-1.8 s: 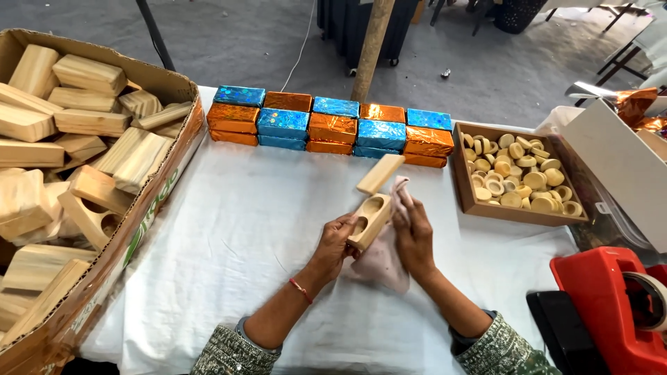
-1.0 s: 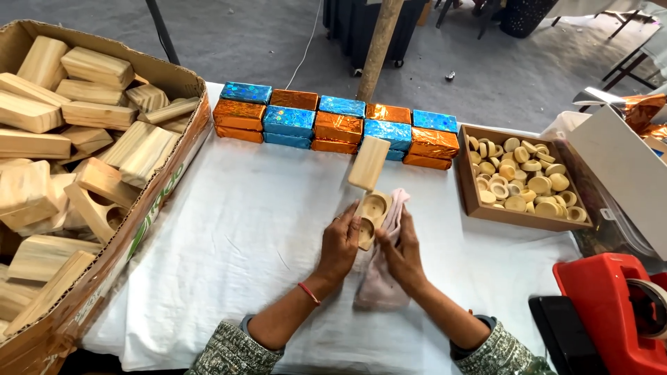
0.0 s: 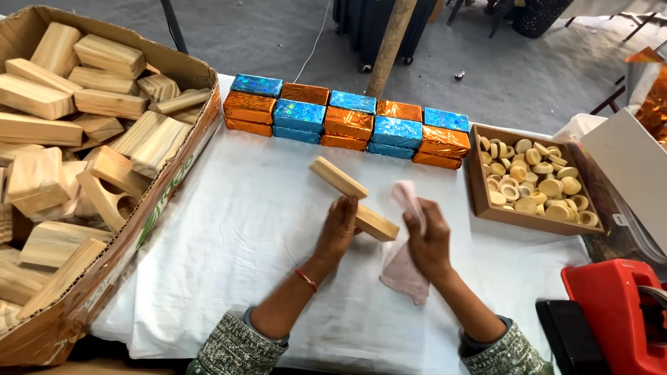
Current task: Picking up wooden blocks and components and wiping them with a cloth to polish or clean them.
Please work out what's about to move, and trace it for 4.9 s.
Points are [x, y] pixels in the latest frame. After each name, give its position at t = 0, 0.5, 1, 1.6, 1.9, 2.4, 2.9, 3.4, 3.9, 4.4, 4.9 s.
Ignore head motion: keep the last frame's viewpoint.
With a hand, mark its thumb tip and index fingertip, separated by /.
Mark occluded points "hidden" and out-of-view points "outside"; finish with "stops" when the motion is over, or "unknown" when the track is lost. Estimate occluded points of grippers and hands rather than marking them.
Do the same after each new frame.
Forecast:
wooden two-well box with swivel lid: [370, 219] [358, 212] [375, 209] [359, 218] [363, 208] [371, 231] [368, 231] [351, 210] [364, 224] [359, 217] [368, 253]
pale pink cloth: [404, 258] [393, 254] [403, 266] [395, 275] [408, 263] [413, 268] [401, 274] [393, 287] [395, 283] [407, 277] [407, 268]
left hand: [354, 198]/[359, 199] [342, 198]/[346, 197] [362, 206]/[365, 199] [376, 231]/[349, 192] [365, 212]/[338, 184] [367, 214]/[370, 213] [366, 212]/[377, 216] [330, 191]/[346, 188] [358, 203]/[370, 197] [353, 199]/[364, 200] [376, 238]/[381, 229]
right hand: [405, 213]/[409, 202] [388, 226]/[388, 206] [400, 216]/[397, 212] [381, 232]/[370, 214] [403, 218]/[396, 206] [411, 215]/[402, 204] [392, 225]/[388, 211] [365, 247]/[378, 222] [379, 235]/[370, 221] [363, 273]/[351, 257] [389, 220]/[380, 196]

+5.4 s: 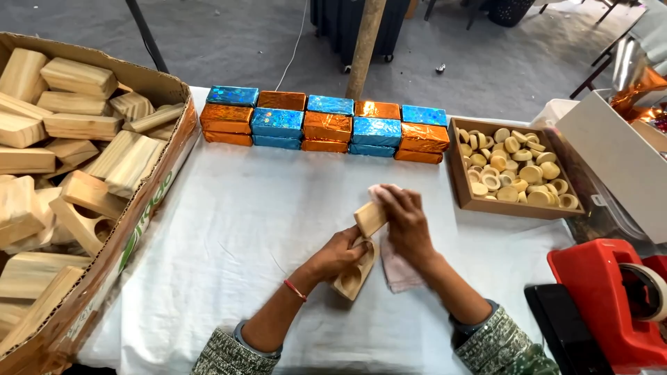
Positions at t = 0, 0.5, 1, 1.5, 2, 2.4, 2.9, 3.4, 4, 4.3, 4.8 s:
wooden two-well box with swivel lid: [360, 260] [357, 264] [350, 246] [351, 261] [351, 258] [353, 259] [352, 223] [362, 237] [329, 215] [359, 196] [377, 201]
pale pink cloth: [397, 262] [397, 265] [392, 261] [408, 261] [387, 263] [393, 259] [380, 267] [388, 265] [403, 261] [389, 257] [406, 255]
left hand: [369, 245]/[372, 232] [370, 246]/[377, 235] [358, 218]/[365, 214] [338, 207]/[363, 216] [347, 209]/[368, 225] [357, 212]/[368, 231] [334, 191]/[344, 186] [343, 190]/[362, 185] [289, 186]/[304, 178] [301, 178]/[330, 165] [347, 198]/[360, 187]
right hand: [388, 210]/[378, 189] [371, 220]/[373, 198] [387, 207]/[385, 196] [361, 249]/[350, 224] [381, 222]/[373, 210] [390, 206]/[385, 194] [365, 227]/[369, 203] [376, 214]/[368, 200] [338, 263]/[348, 214] [378, 221]/[384, 195] [392, 215]/[396, 187]

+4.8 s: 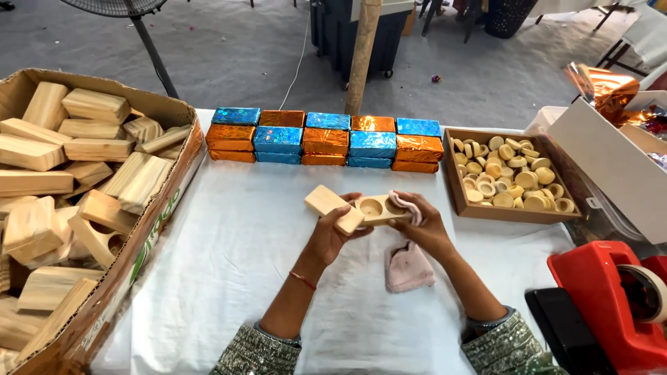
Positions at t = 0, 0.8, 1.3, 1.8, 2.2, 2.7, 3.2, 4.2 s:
wooden two-well box with swivel lid: [375, 208] [373, 207] [371, 210] [370, 206] [374, 211] [369, 210] [355, 210] [348, 214]
pale pink cloth: [406, 260] [396, 266] [396, 266] [404, 256] [399, 264] [401, 266] [409, 259] [397, 230]
left hand: [346, 206]/[359, 195] [374, 227]/[367, 197] [367, 225]/[367, 200] [365, 221]/[358, 196] [371, 232]/[374, 202] [361, 225]/[360, 199] [326, 201]/[328, 202] [495, 208]/[488, 196]
right hand: [391, 222]/[394, 195] [382, 224]/[381, 207] [390, 231]/[380, 221] [404, 213]/[402, 202] [393, 222]/[387, 206] [385, 220]/[381, 209] [414, 216]/[406, 209] [395, 229]/[396, 222]

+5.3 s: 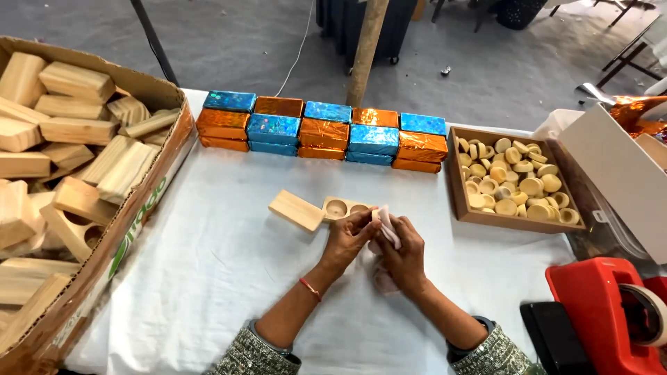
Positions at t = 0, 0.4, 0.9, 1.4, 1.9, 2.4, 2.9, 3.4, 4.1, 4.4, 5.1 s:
pale pink cloth: [385, 255] [386, 267] [389, 270] [389, 284] [389, 278] [388, 278] [390, 277] [388, 276] [379, 274] [383, 268] [400, 273]
small round wooden cup: [375, 217] [380, 221] [378, 218] [370, 224] [382, 221] [380, 222] [379, 223] [368, 221] [374, 224] [339, 198] [337, 206]
left hand: [377, 222]/[380, 208] [379, 226]/[387, 207] [372, 219]/[383, 213] [365, 213]/[375, 211] [379, 232]/[383, 213] [380, 228]/[385, 214] [377, 225]/[386, 219] [365, 215]/[374, 210] [373, 220]/[375, 205] [337, 193]/[333, 188] [365, 201]/[364, 194]
right hand: [374, 231]/[380, 215] [384, 226]/[385, 215] [382, 232]/[377, 220] [375, 232]/[373, 222] [385, 227]/[382, 207] [386, 227]/[386, 210] [384, 229]/[382, 213] [386, 224]/[385, 210] [386, 223]/[376, 211] [387, 224]/[380, 220] [393, 223]/[393, 214]

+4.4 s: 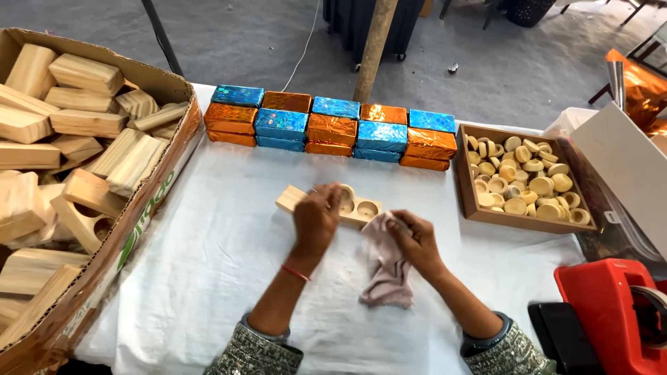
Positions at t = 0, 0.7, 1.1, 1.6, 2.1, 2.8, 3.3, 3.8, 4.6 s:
pale pink cloth: [387, 266] [403, 272] [409, 290] [403, 284] [396, 290] [389, 287] [388, 288] [390, 283] [390, 282]
small round yellowish wooden cup: hidden hidden hidden [503, 162] [367, 222] [369, 228] [372, 225] [368, 224] [377, 224]
left hand: [341, 189]/[337, 185] [370, 199]/[369, 191] [527, 180]/[510, 172] [511, 168]/[492, 167] [361, 214]/[365, 219] [374, 223]/[376, 236] [370, 221]/[382, 229] [361, 216]/[377, 225] [370, 226]/[378, 217]
right hand: [391, 222]/[384, 218] [397, 220]/[397, 212] [397, 224]/[398, 216] [400, 224]/[400, 219] [382, 233]/[383, 223] [381, 236]/[373, 224] [377, 235]/[379, 228] [381, 227]/[382, 212] [382, 235]/[380, 208]

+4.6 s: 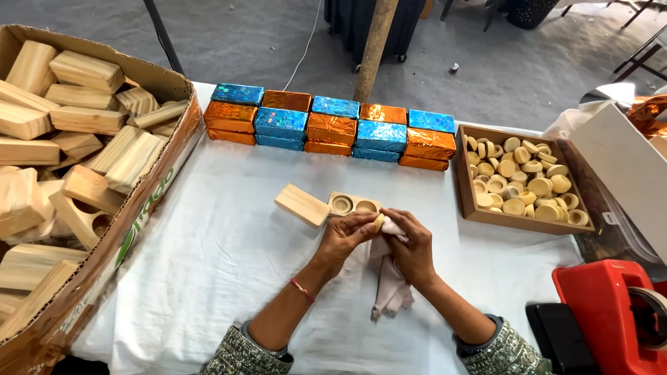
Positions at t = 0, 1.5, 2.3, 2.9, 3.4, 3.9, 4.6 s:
pale pink cloth: [391, 279] [391, 283] [388, 280] [388, 280] [389, 289] [388, 297] [422, 249]
small round yellowish wooden cup: [378, 222] [367, 214] [374, 223] [367, 212] [375, 218] [372, 213] [369, 206]
left hand: [371, 225]/[380, 216] [372, 223]/[374, 204] [366, 218]/[365, 219] [356, 213]/[360, 206] [374, 223]/[378, 212] [354, 212]/[367, 210] [370, 206]/[368, 190]
right hand: [383, 233]/[382, 207] [385, 231]/[376, 218] [382, 225]/[378, 206] [382, 231]/[381, 212] [375, 236]/[380, 222] [369, 245]/[365, 224] [432, 201]/[426, 197]

